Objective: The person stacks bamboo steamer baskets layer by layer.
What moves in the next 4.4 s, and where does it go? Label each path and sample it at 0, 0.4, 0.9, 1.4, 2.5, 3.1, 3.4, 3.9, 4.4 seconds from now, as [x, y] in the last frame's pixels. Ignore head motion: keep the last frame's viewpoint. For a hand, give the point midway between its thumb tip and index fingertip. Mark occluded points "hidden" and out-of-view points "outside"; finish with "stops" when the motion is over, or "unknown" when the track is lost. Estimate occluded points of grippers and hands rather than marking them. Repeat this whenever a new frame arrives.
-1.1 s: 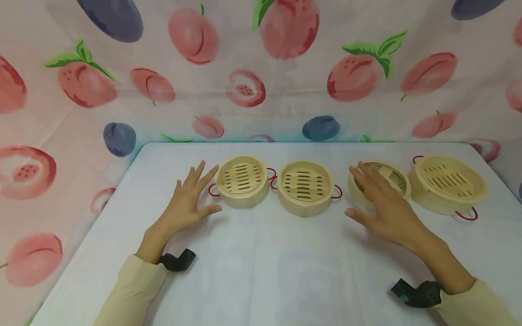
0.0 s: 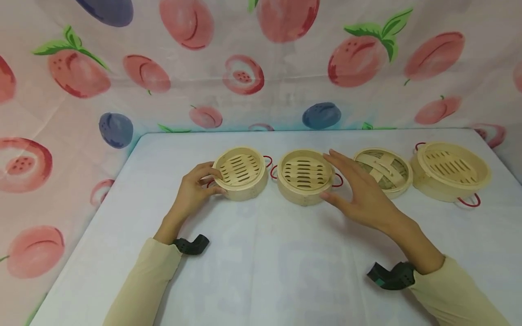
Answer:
bamboo steamer basket with red handles: [241, 173] [241, 169] [248, 169] [260, 177] [287, 201] [299, 222] [304, 227] [301, 230] [302, 231]
left hand: [225, 184] [223, 183] [226, 183] [236, 192] [258, 217] [271, 232] [277, 235] [276, 238] [275, 240]
right hand: [323, 176] [314, 168] [304, 171] [294, 181] [315, 215] [328, 235] [332, 240] [329, 246] [327, 248]

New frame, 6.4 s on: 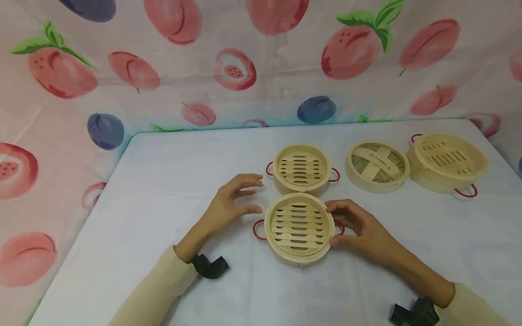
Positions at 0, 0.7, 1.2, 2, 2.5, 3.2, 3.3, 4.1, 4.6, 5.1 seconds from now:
bamboo steamer basket with red handles: [299, 229] [301, 230] [301, 229] [301, 229] [301, 230] [301, 230] [301, 231] [301, 233] [301, 239] [303, 246]
bamboo steamer basket with red handles: [302, 169] [302, 169] [306, 169] [301, 168] [292, 156] [291, 158] [291, 160] [291, 185] [295, 195] [300, 204]
left hand: [264, 199] [279, 174] [282, 175] [278, 174] [266, 163] [260, 169] [260, 171] [256, 194] [260, 204] [264, 211]

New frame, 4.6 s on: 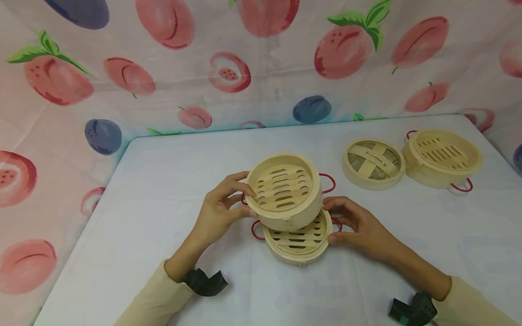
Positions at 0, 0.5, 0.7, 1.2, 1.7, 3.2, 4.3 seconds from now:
bamboo steamer basket with red handles: [297, 237] [299, 244] [299, 245] [300, 254] stops
bamboo steamer basket with red handles: [284, 191] [287, 199] [288, 202] [290, 206] [293, 210] [299, 215] [298, 219]
left hand: [256, 204] [260, 211] [261, 212] [263, 216] [266, 219] [273, 230] [275, 222]
right hand: [327, 222] [327, 222] [327, 220] [331, 209] [333, 205] [335, 203] [331, 212]

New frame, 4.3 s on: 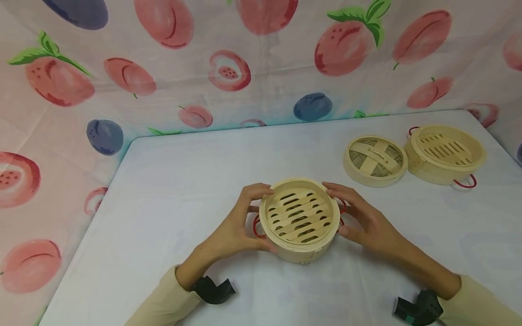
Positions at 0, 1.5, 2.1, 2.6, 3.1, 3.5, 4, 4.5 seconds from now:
bamboo steamer basket with red handles: [300, 256] [299, 248] [296, 230] [291, 223] stops
bamboo steamer basket with red handles: [299, 217] [298, 211] [295, 194] [289, 188] stops
left hand: [276, 221] [277, 219] [274, 204] [269, 198] [269, 198] unknown
right hand: [333, 210] [329, 220] [325, 200] [320, 193] [320, 194] [320, 194] [329, 184] [381, 164]

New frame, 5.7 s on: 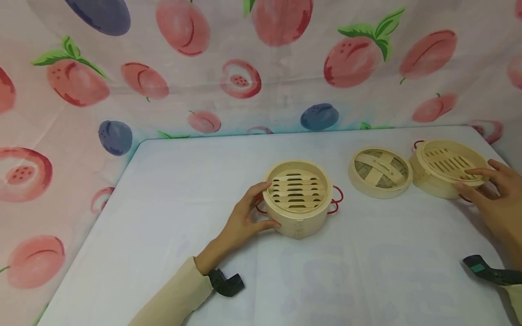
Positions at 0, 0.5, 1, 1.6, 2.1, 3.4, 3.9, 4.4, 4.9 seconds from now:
bamboo steamer basket with red handles: [449, 168] [451, 168] [451, 168] [461, 158] [447, 153] [389, 150] [373, 153] [354, 160] [341, 164]
right hand: [462, 175] [465, 178] [468, 179] [476, 168] [465, 164] [409, 162] [395, 165] [376, 172] [364, 176]

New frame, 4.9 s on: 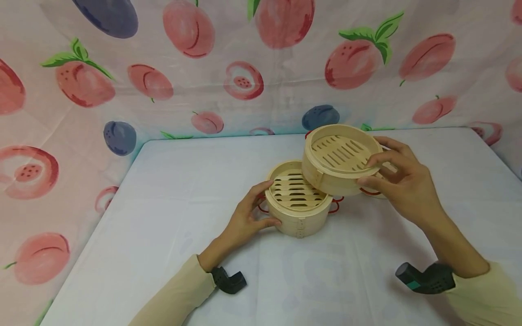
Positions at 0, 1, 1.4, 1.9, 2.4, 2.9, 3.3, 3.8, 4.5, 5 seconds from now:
bamboo steamer basket with red handles: [342, 160] [318, 165] [310, 168] [302, 173] stops
left hand: [278, 203] [275, 200] [274, 199] [272, 198] [271, 197] stops
right hand: [364, 174] [342, 179] [336, 181] [329, 184] unknown

